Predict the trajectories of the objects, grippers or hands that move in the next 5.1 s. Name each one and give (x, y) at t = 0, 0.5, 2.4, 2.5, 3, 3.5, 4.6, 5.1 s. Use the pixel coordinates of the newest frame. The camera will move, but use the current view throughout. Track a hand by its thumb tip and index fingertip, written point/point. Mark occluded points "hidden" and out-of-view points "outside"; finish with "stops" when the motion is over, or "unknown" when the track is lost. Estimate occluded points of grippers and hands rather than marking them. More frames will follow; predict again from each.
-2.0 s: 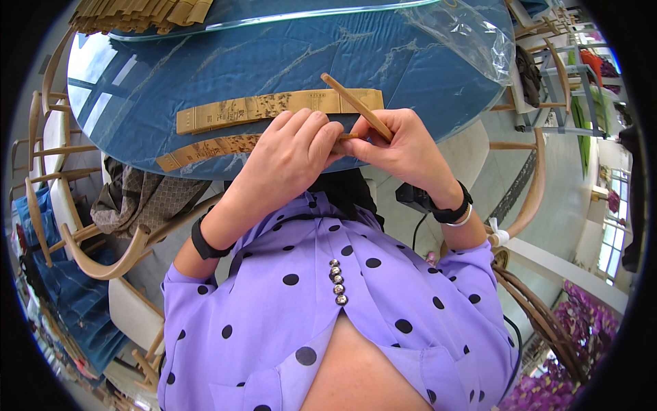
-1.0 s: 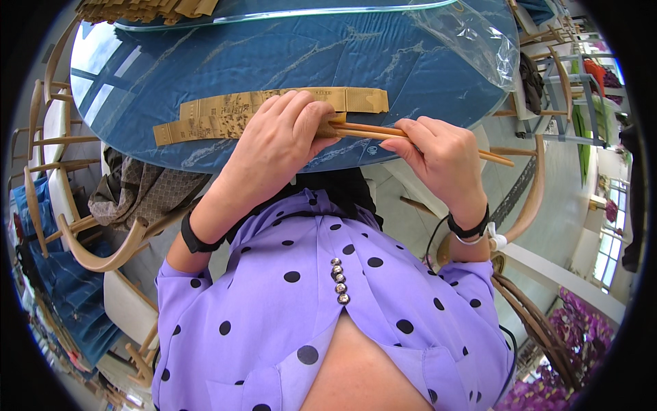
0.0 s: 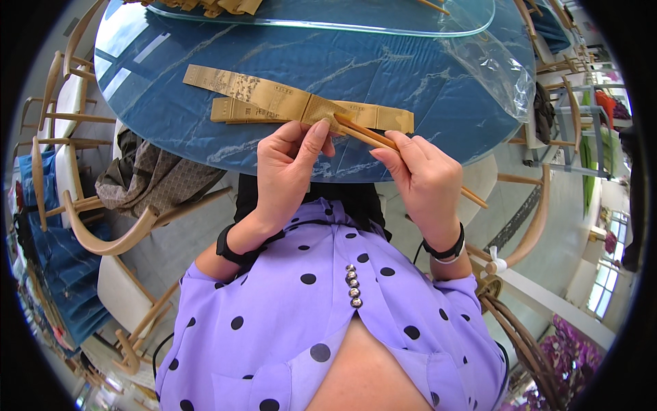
brown printed paper chopstick sleeve: (267, 95) (276, 100) (250, 90) (251, 94) (256, 100) (271, 102) (260, 105) (252, 95)
pair of wooden chopsticks: (406, 153) (403, 156) (380, 145) (378, 146) (377, 148) (381, 152) (366, 142) (365, 135)
left hand: (320, 124)/(332, 136) (326, 127)/(342, 136) (286, 103)/(319, 93) (287, 106)/(319, 98) (297, 115)/(327, 116) (285, 110)/(318, 108) (245, 101)/(275, 99) (278, 104)/(305, 111)
right hand: (370, 154)/(391, 138) (364, 155)/(384, 138) (399, 171)/(411, 148) (401, 172)/(413, 150) (398, 174)/(410, 153) (394, 174)/(406, 153) (404, 175)/(415, 154) (404, 174)/(415, 155)

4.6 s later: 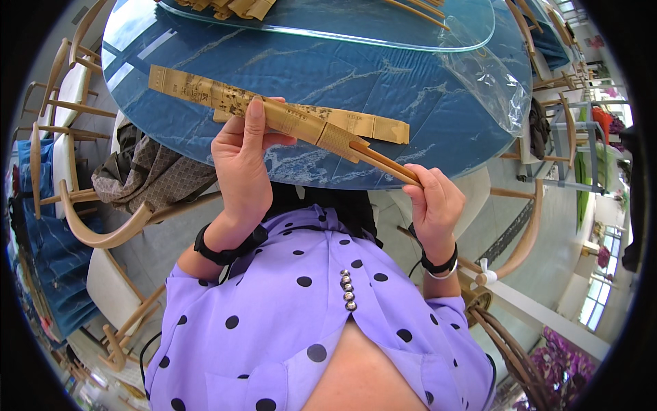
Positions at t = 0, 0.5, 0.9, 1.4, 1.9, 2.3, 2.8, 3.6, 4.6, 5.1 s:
brown printed paper chopstick sleeve: (262, 109) (255, 99) (253, 98) (250, 91) (261, 92) (271, 90) (273, 97) (268, 107) (263, 112) (264, 113)
pair of wooden chopsticks: (361, 150) (361, 143) (351, 144) (347, 133) (346, 131) (341, 125) (337, 125) (313, 128) (298, 125) (295, 125)
left hand: (248, 104)/(277, 104) (280, 109)/(305, 118) (278, 109)/(296, 122) (282, 104)/(295, 118) (266, 96)/(287, 104) (285, 101)/(299, 119) (281, 105)/(295, 124) (249, 92)/(288, 104) (234, 94)/(275, 88) (232, 93)/(267, 87)
right hand: (397, 183)/(409, 164) (397, 182)/(408, 165) (393, 193)/(404, 166) (399, 177)/(407, 161) (408, 174)/(410, 163) (408, 174)/(407, 164) (406, 176)/(403, 170) (385, 186)/(381, 178) (368, 188)/(362, 177) (372, 191)/(368, 182)

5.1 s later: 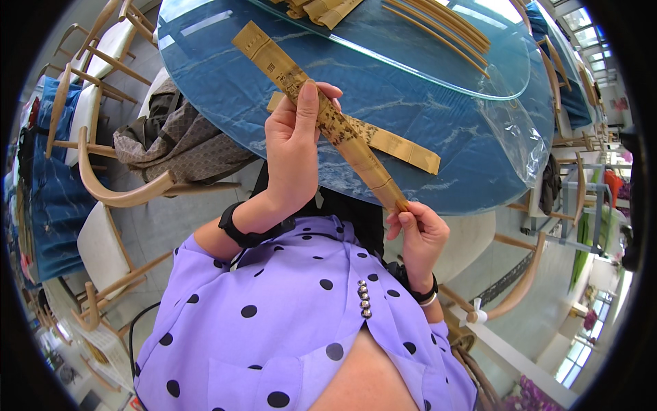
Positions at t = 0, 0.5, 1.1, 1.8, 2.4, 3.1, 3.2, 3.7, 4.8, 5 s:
brown printed paper chopstick sleeve: (326, 115) (330, 115) (334, 121) (339, 115) (335, 101) outside outside hidden hidden hidden
pair of wooden chopsticks: (342, 135) (338, 128) (336, 133) (340, 124) (336, 109) hidden hidden hidden hidden hidden
pair of wooden chopsticks: hidden hidden hidden hidden hidden (457, 27) (457, 27) (442, 31) (440, 52) (409, 108)
left hand: (304, 88)/(334, 93) (314, 81)/(337, 81) (332, 84)/(352, 82) (346, 87)/(368, 87) (344, 93)/(362, 83) outside outside outside (296, 121)/(297, 86) (305, 93)/(318, 53)
right hand: (399, 211)/(396, 202) (388, 209)/(386, 203) (345, 225)/(356, 194) (340, 226)/(346, 202) (353, 210)/(350, 195) (415, 159)/(424, 145) (430, 139)/(438, 129) (437, 43)/(448, 33) (440, 61)/(444, 59) (406, 117)/(416, 114)

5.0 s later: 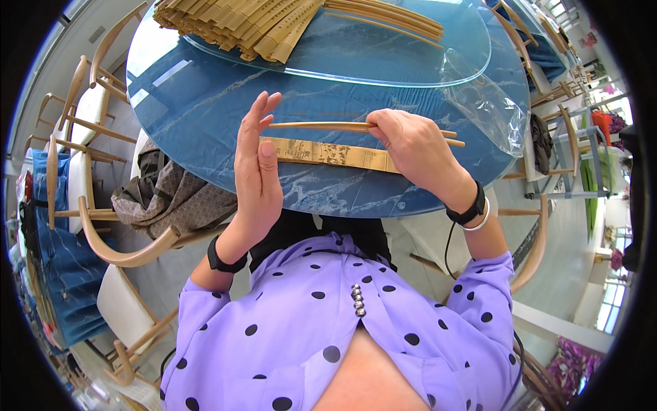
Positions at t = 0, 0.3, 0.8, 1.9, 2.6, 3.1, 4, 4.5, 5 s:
brown printed paper chopstick sleeve: (333, 153) (333, 153) (333, 153) (323, 161) (312, 174) (314, 163) (297, 150) (297, 145) (311, 124)
pair of wooden chopsticks: (364, 126) (387, 161) (439, 170) (434, 176) (423, 175) (419, 177) (447, 182) (442, 187) (426, 183)
left hand: (269, 137)/(272, 95) (307, 128)/(326, 102) (355, 163)/(355, 127) (383, 196)/(387, 154) (379, 204)/(391, 167) (377, 199)/(388, 171) (361, 173)/(375, 145) (360, 173)/(377, 139) (343, 164)/(341, 173)
right hand: (372, 129)/(379, 124) (373, 172)/(392, 164) (415, 170)/(428, 173) (401, 182)/(395, 176) (393, 190)/(388, 183) (387, 189)/(384, 182) (427, 188)/(447, 180) (420, 192)/(435, 174) (411, 184)/(421, 168)

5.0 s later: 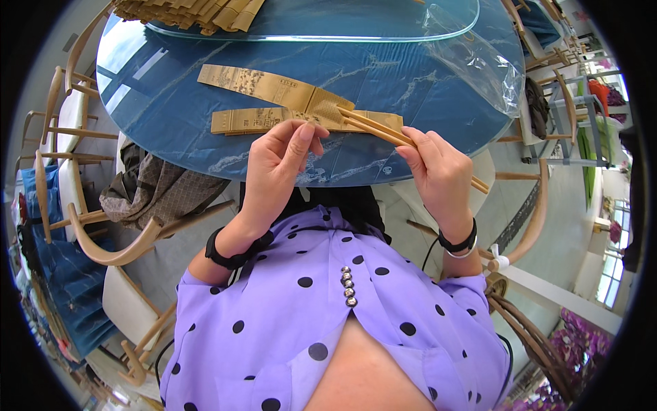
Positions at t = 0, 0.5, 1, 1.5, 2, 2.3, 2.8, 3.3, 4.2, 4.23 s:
brown printed paper chopstick sleeve: (278, 89) (270, 99) (226, 88) (224, 78) (234, 84) (236, 84) (243, 91) (243, 95) (244, 101) (241, 102)
pair of wooden chopsticks: (411, 144) (386, 161) (369, 157) (366, 159) (364, 157) (361, 156) (359, 155) (357, 155) (351, 160) (351, 158)
left hand: (315, 128)/(315, 139) (315, 127)/(321, 140) (263, 107)/(286, 113) (277, 109)/(295, 127) (283, 109)/(307, 131) (278, 107)/(306, 128) (266, 103)/(306, 108) (262, 100)/(302, 101) (262, 105)/(295, 111) (253, 104)/(287, 109)
right hand: (397, 146)/(408, 129) (371, 165)/(382, 143) (373, 172)/(383, 155) (403, 201)/(415, 199) (402, 195)/(413, 197) (397, 194)/(408, 197) (392, 193)/(404, 194) (390, 191)/(402, 191) (373, 186)/(388, 178) (375, 187)/(390, 178)

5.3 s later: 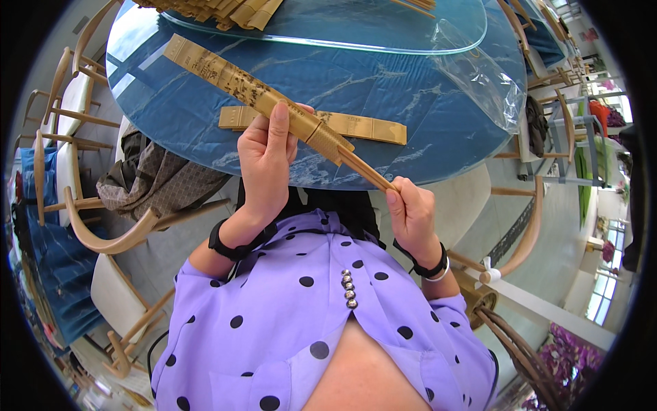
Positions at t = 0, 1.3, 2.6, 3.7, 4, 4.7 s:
brown printed paper chopstick sleeve: (262, 99) (274, 104) (277, 108) (292, 116) (288, 114) (303, 109)
pair of wooden chopsticks: (344, 153) (335, 143) (305, 135) (298, 129) (295, 129) (308, 122)
left hand: (278, 105)/(309, 113) (286, 112)/(313, 118) (270, 97)/(298, 113) (281, 89)/(305, 82) (283, 91)/(307, 81) (304, 98)/(325, 95)
right hand: (384, 190)/(389, 197) (388, 190)/(391, 200) (355, 207)/(364, 201) (326, 217)/(348, 205) (328, 214)/(336, 204) (328, 210)/(338, 199)

